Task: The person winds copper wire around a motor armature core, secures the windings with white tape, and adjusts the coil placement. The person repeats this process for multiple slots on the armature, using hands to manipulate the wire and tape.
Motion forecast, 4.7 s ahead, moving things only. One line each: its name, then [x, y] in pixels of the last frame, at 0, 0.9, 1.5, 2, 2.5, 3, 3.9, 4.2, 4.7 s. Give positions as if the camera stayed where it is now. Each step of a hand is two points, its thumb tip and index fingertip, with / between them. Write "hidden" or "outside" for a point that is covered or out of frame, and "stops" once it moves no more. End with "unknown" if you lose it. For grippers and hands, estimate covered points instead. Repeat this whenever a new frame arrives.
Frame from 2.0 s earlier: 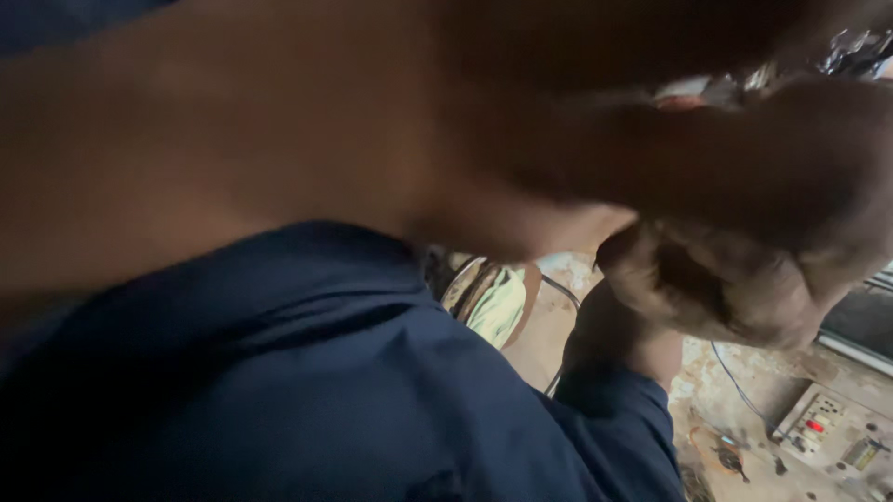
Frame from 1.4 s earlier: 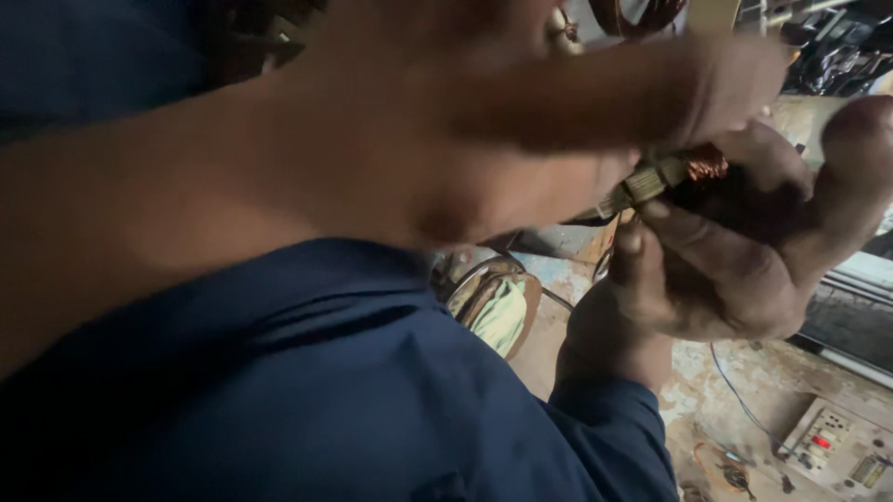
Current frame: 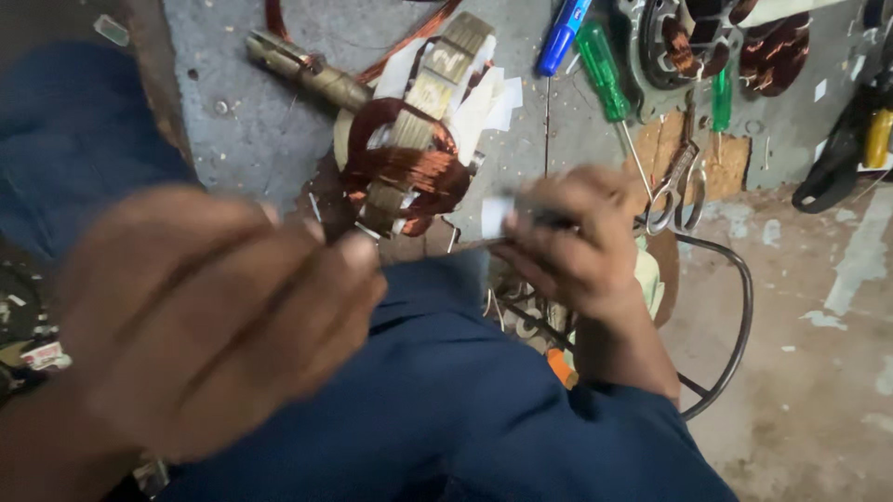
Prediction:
motor armature core with shaft and copper windings: [416, 128] [416, 128] [416, 128] [416, 128] [416, 128] [378, 57] [396, 69] [422, 69] [421, 76]
large metal scissors: [684, 160] [677, 161] [535, 266] [574, 189] outside stops
small white insulation strip: [495, 218] [600, 244] [606, 241] [531, 275] [450, 292] [443, 144] [442, 141] [403, 157] hidden
left hand: [401, 285]/[403, 235] [571, 252]/[578, 227] [574, 247]/[591, 224] [515, 282]/[546, 264] [395, 307]/[415, 305] [346, 213]/[281, 140] [331, 202]/[303, 142] [361, 230]/[277, 138] [350, 229]/[312, 170]
right hand: [493, 246]/[511, 217] [603, 223]/[621, 220] [455, 310]/[490, 283] [528, 262]/[547, 250] [472, 299]/[462, 251] [472, 155]/[458, 137] [437, 157]/[452, 138] [399, 175]/[461, 67] [404, 191]/[463, 53]

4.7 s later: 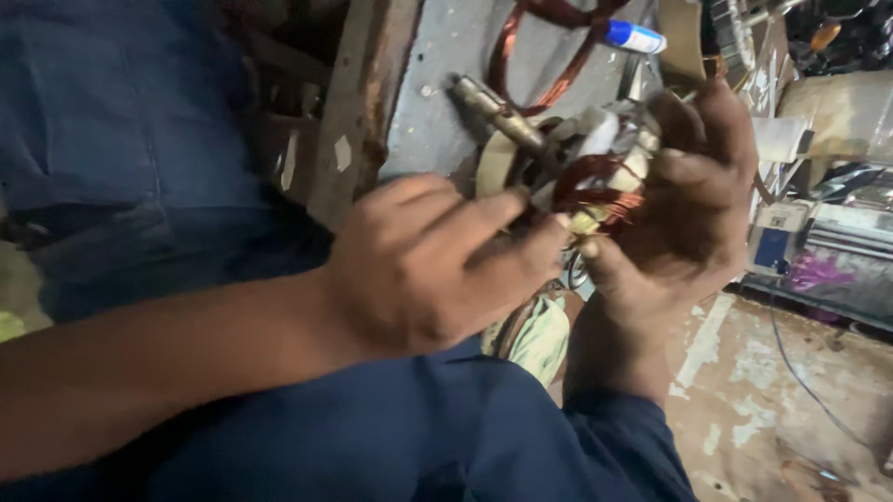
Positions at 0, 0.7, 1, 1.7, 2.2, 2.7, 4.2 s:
motor armature core with shaft and copper windings: [600, 167] [595, 225] [594, 195] [594, 183] [586, 173] [586, 183] [578, 165]
left hand: [579, 254]/[593, 207] [760, 211]/[796, 199] [522, 375]/[546, 329] [571, 227]/[584, 199] [576, 230]/[559, 205] [560, 211]/[557, 194] [564, 268]/[576, 233]
right hand: [586, 239]/[660, 170] [529, 267]/[690, 146] [524, 266]/[659, 181] [578, 250]/[613, 223] [580, 231]/[597, 227] [571, 254]/[596, 238] [545, 273]/[579, 245]

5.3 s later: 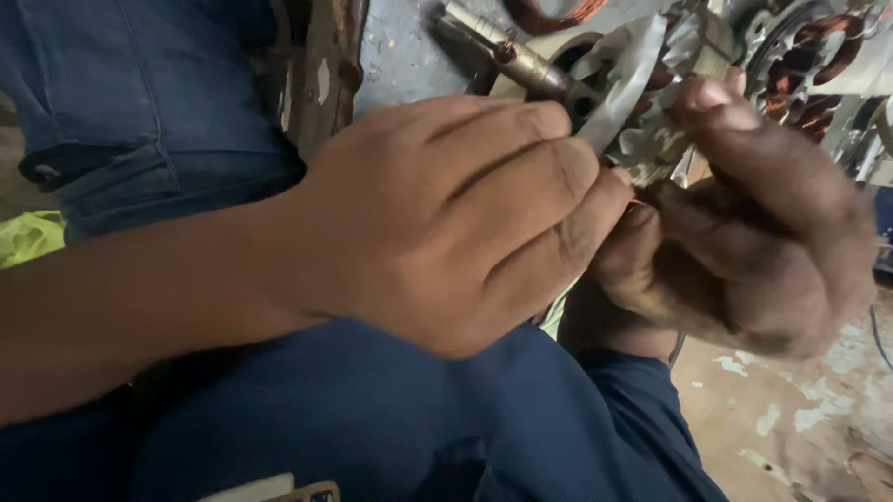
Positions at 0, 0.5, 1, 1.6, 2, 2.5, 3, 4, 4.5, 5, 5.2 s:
motor armature core with shaft and copper windings: [653, 109] [663, 93] [661, 91] [676, 95] [668, 92] [670, 108] [668, 102] [641, 107] [653, 108] [642, 121] [643, 119]
left hand: [539, 203]/[588, 169] [555, 199]/[592, 159] [552, 166]/[580, 126] [535, 192]/[580, 140] [546, 181]/[595, 145] [572, 135]/[582, 125] [588, 131]/[620, 123] [538, 173]/[568, 143] [588, 178]/[581, 97] [568, 175]/[556, 115] [546, 160]/[555, 106]
right hand: [627, 182]/[665, 171] [660, 194]/[703, 178] [620, 182]/[680, 162] [648, 169]/[710, 158] [636, 194]/[674, 160] [655, 196]/[682, 161] [641, 175]/[677, 146] [648, 193]/[679, 155] [623, 205]/[684, 157] [597, 225]/[636, 169] [589, 218]/[602, 180]

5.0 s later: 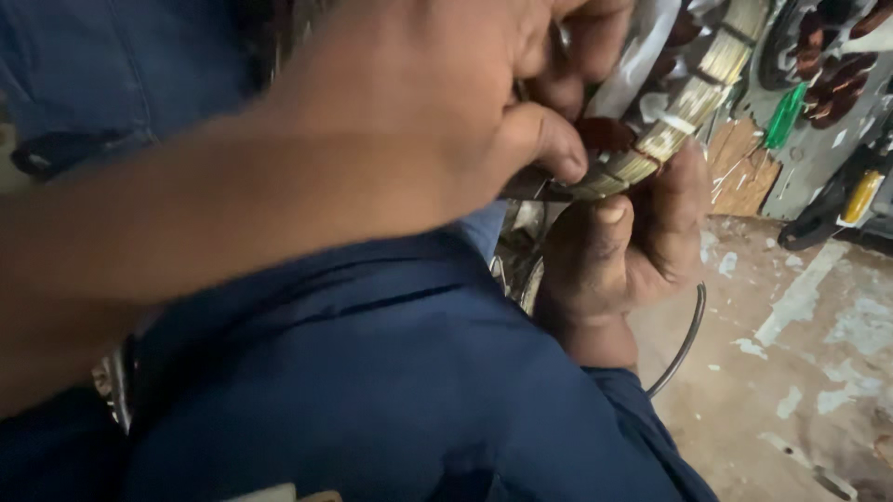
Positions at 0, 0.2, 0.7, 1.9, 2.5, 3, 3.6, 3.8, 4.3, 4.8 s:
motor armature core with shaft and copper windings: [673, 91] [674, 90] [642, 72] [842, 87] stops
large metal scissors: hidden hidden hidden [679, 156] [679, 156] [679, 156] [679, 156] [679, 156] [652, 165] [601, 236]
small white insulation strip: hidden hidden hidden hidden hidden hidden [588, 227] [635, 307] [738, 306] outside
left hand: [597, 146]/[589, 77] [573, 129]/[586, 68] [520, 174]/[516, 108] [550, 172]/[575, 134] [515, 315]/[540, 298] [562, 421]/[598, 401] [562, 341]/[611, 303] [642, 315]/[691, 286] [858, 279]/outside [885, 300]/outside
right hand: [621, 203]/[667, 143] [611, 195]/[628, 154] [636, 170]/[658, 147] [576, 188]/[667, 105] [550, 183]/[640, 87] [547, 201]/[646, 110] [587, 248]/[604, 243] [624, 285]/[631, 267] [595, 235]/[627, 227] [513, 282]/[557, 243]

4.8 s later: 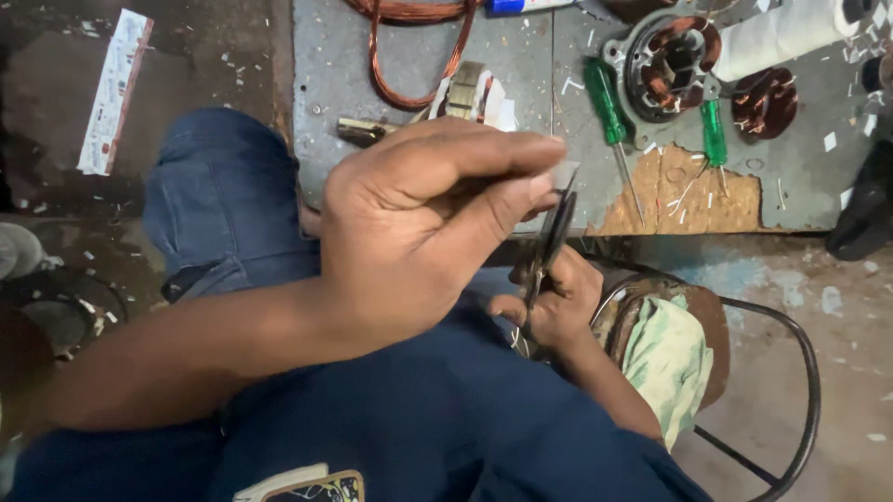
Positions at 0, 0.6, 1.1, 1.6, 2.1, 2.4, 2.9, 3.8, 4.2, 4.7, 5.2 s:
motor armature core with shaft and copper windings: [463, 105] [463, 105] [463, 105] [463, 105] [450, 147] [451, 146] [447, 137] [423, 132] [422, 128] [466, 120] [481, 120]
large metal scissors: [547, 251] [551, 231] [589, 117] stops
small white insulation strip: [562, 174] [542, 176] [550, 274] [507, 272] [526, 220] [518, 202] [510, 188] [530, 179] [518, 176] hidden hidden
left hand: [530, 189]/[539, 147] [515, 187]/[526, 155] [518, 276]/[529, 260] [498, 291]/[495, 240] [478, 261]/[455, 202] [464, 230]/[437, 178] [448, 217]/[434, 173] [416, 207]/[423, 175] [415, 206]/[415, 170] [425, 196]/[413, 166] [428, 212]/[424, 179]
right hand: [482, 306]/[523, 271] [483, 286]/[520, 277] [589, 263]/[590, 227] [514, 285]/[523, 259] [524, 228]/[539, 223] [519, 209]/[531, 205] [511, 189]/[519, 188] [539, 185]/[549, 176] [520, 183]/[529, 170] [565, 210]/[523, 187] [552, 181]/[552, 192]

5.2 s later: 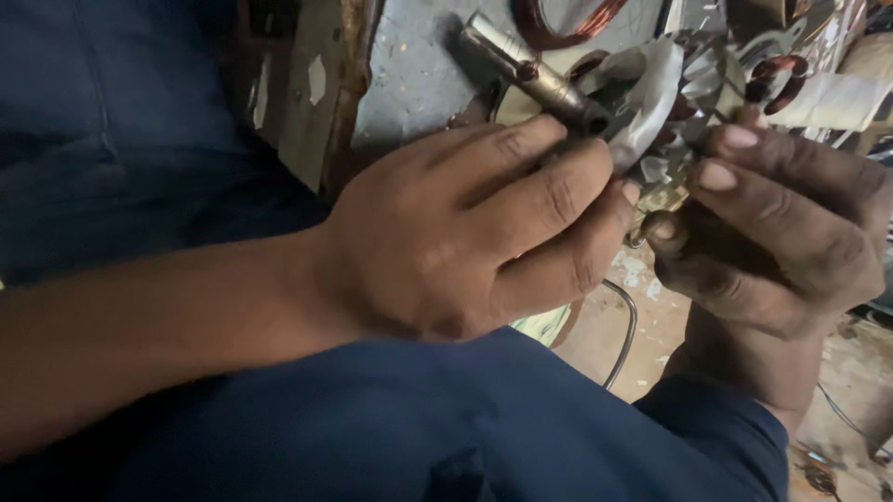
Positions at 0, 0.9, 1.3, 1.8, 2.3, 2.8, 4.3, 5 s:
motor armature core with shaft and copper windings: [670, 128] [682, 165] [678, 187] [699, 185] [702, 191] [722, 208] [728, 193] [728, 193]
bundle of copper wire loops: [569, 21] [569, 21] [569, 21] [569, 21] outside outside outside outside
left hand: [582, 248]/[603, 202] [628, 292]/[654, 245] [660, 256]/[730, 207] outside outside outside outside outside
right hand: [652, 216]/[659, 236] [645, 258]/[667, 254] [593, 252]/[818, 122] [589, 258]/[847, 155] [586, 273]/[836, 163] [622, 286]/[839, 196] outside outside

